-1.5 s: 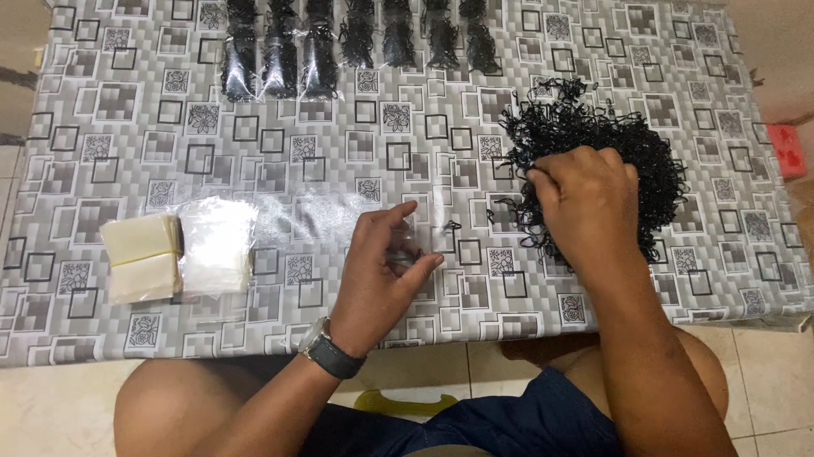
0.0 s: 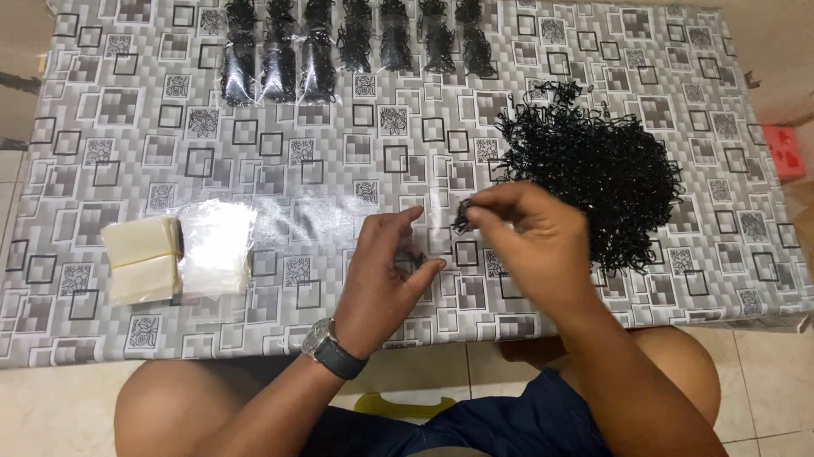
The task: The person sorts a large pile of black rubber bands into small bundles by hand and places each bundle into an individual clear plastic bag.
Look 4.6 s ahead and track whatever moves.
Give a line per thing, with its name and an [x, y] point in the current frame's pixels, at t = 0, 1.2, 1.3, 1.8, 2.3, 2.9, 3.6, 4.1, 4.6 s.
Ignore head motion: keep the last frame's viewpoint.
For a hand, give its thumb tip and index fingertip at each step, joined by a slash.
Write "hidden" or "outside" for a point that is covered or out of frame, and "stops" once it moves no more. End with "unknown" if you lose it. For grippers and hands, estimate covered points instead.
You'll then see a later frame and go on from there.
small clear plastic bag of black rubber bands: [410, 251] [413, 249] [414, 250] [421, 255] [429, 260] [425, 258] [371, 216] [389, 226] [401, 237]
left hand: [438, 263]/[417, 208] [433, 260]/[427, 240] [434, 263]/[427, 241] [436, 274]/[434, 240] [439, 276]/[443, 241] [437, 273]/[440, 238] [387, 223]/[378, 193] [410, 238]/[402, 209] [417, 247]/[413, 218]
right hand: [472, 216]/[473, 202] [481, 228]/[473, 222] [509, 213]/[503, 208] [564, 187]/[563, 176] [486, 227]/[482, 216] [481, 229]/[455, 221] [415, 272]/[407, 252] [549, 231]/[561, 198] [578, 190]/[578, 183]

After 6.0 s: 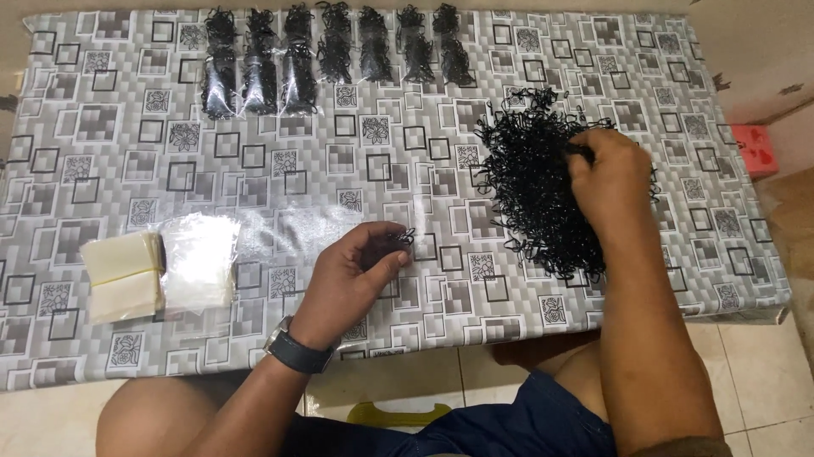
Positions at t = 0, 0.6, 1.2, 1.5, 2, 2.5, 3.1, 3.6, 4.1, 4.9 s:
small clear plastic bag of black rubber bands: [389, 246] [389, 247] [391, 248] [404, 258] [410, 262] [411, 257] [409, 259] [397, 245] [411, 251] [411, 254]
left hand: [402, 256]/[402, 227] [404, 259]/[405, 231] [406, 264]/[405, 227] [423, 272]/[422, 232] [424, 277]/[426, 235] [421, 276]/[420, 227] [423, 274]/[422, 227] [413, 258]/[407, 228] [425, 274]/[420, 238] [424, 276]/[425, 238]
right hand: [571, 161]/[568, 148] [594, 162]/[592, 144] [571, 189]/[567, 177] [512, 205]/[514, 190] [438, 236]/[429, 228] [429, 225]/[418, 231] [439, 227]/[418, 225] [445, 280]/[440, 269] [523, 208]/[520, 203] [442, 225]/[426, 221]

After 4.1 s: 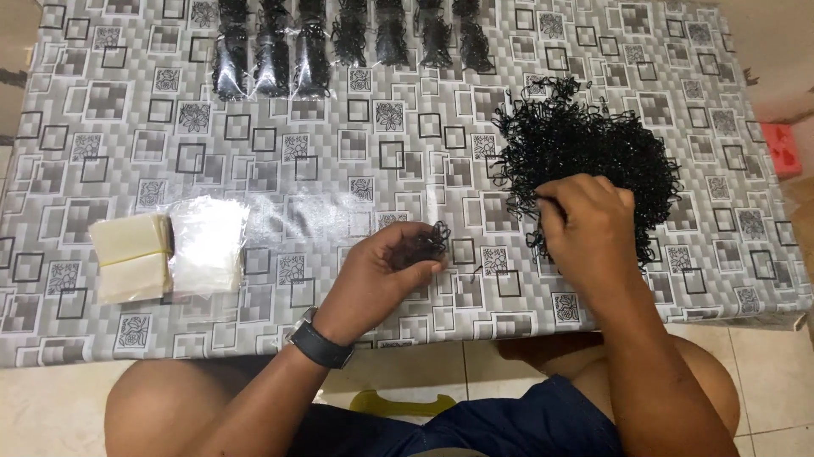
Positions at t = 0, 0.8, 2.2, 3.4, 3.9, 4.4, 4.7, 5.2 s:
small clear plastic bag of black rubber bands: [424, 245] [424, 248] [400, 237] [417, 244] [424, 254] [423, 249] [423, 249] [416, 238]
left hand: [438, 269]/[433, 232] [436, 272]/[439, 233] [421, 250]/[415, 217] [431, 266]/[425, 225] [435, 277]/[438, 231] [431, 273]/[432, 228] [433, 276]/[434, 227] [430, 257]/[430, 228]
right hand: [541, 203]/[538, 198] [458, 220]/[442, 215] [468, 227]/[483, 211] [527, 207]/[518, 194] [463, 233]/[454, 226] [468, 225]/[449, 208] [464, 228]/[443, 208] [482, 221]/[466, 193]

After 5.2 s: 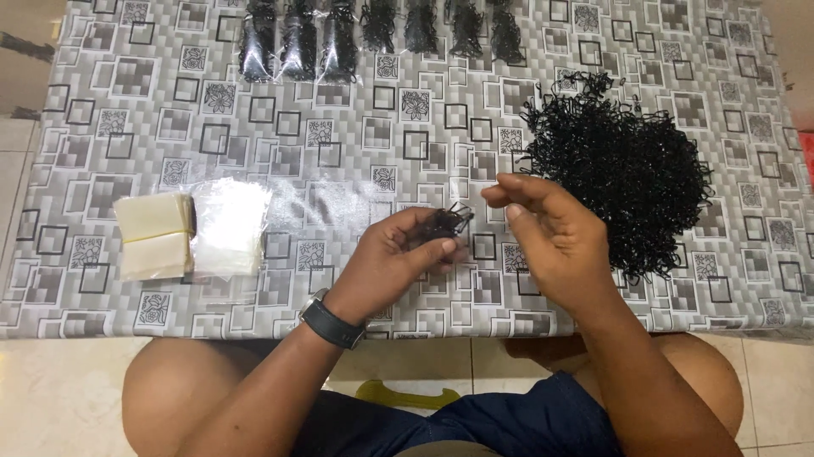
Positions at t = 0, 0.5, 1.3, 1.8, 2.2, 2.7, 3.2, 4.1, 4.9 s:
small clear plastic bag of black rubber bands: [440, 228] [447, 228] [448, 229] [455, 240] [460, 244] [455, 242] [443, 235] [446, 240] [449, 244]
left hand: [454, 249]/[455, 219] [452, 236]/[454, 220] [455, 250]/[451, 215] [457, 261]/[461, 223] [459, 265]/[469, 229] [460, 264]/[467, 219] [455, 246]/[455, 221] [459, 267]/[456, 218] [455, 270]/[463, 221]
right hand: [511, 214]/[496, 186] [482, 219]/[468, 201] [531, 201]/[527, 186] [538, 195]/[530, 181] [502, 219]/[499, 196] [503, 227]/[482, 200] [518, 214]/[506, 184] [555, 201]/[551, 189] [481, 221]/[467, 218]

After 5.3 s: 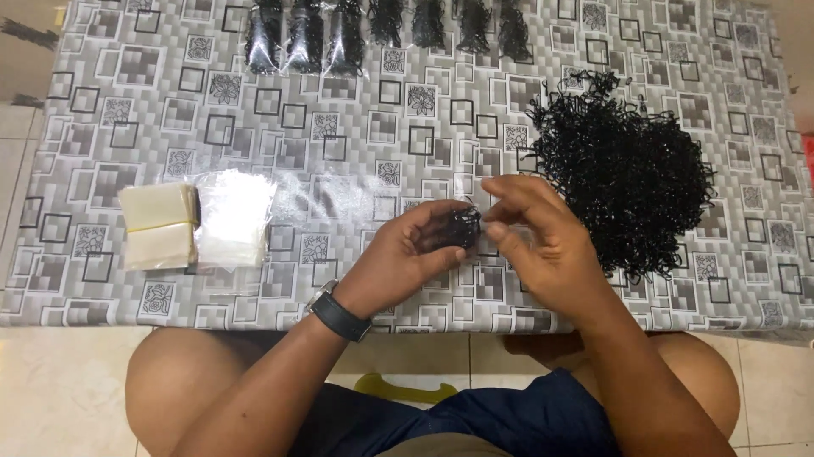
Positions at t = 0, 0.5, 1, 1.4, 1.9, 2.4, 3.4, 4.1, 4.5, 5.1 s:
small clear plastic bag of black rubber bands: [454, 230] [458, 231] [446, 218] [453, 208] [411, 82] [392, 50] stops
large pile of black rubber bands: [621, 176] [621, 176] [621, 176] [621, 176] [621, 176] [621, 176] [649, 181] [631, 186] [636, 194] [641, 201]
left hand: [462, 257]/[465, 203] [462, 251]/[464, 205] [450, 224]/[450, 206] [443, 229]/[436, 188] [414, 225]/[411, 189] [414, 230]/[415, 199] [385, 257]/[393, 222] [97, 366]/[119, 347] [102, 378]/[121, 352] [269, 267]/[271, 232]
right hand: [492, 225]/[483, 191] [483, 231]/[477, 192] [469, 237]/[468, 218] [473, 213]/[467, 210] [431, 84]/[424, 86] [400, 93]/[402, 72] [525, 159]/[544, 126] [597, 81]/[614, 60] [587, 122]/[589, 110] [554, 183]/[574, 142]

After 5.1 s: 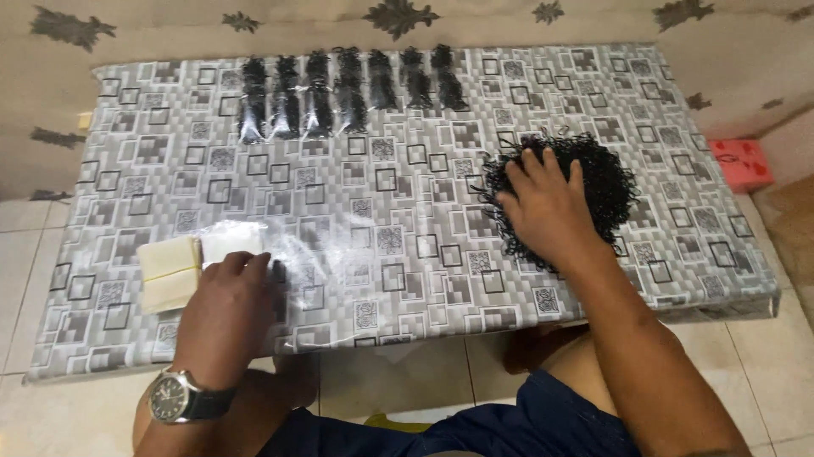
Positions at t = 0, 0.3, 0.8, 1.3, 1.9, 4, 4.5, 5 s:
empty clear plastic bag: hidden hidden [237, 249] [238, 245] [351, 222] [433, 246] [422, 238] [415, 245]
left hand: [265, 294]/[265, 264] [255, 286]/[257, 251] [255, 277]/[249, 254] [244, 239]/[226, 222] [348, 219]/[345, 197] unknown
right hand: [496, 197]/[508, 163] [488, 215]/[495, 182] [472, 188]/[480, 162] [452, 199]/[468, 176] [409, 266]/[409, 211] [455, 229]/[452, 225] [444, 230]/[446, 226] [433, 239]/[431, 232]

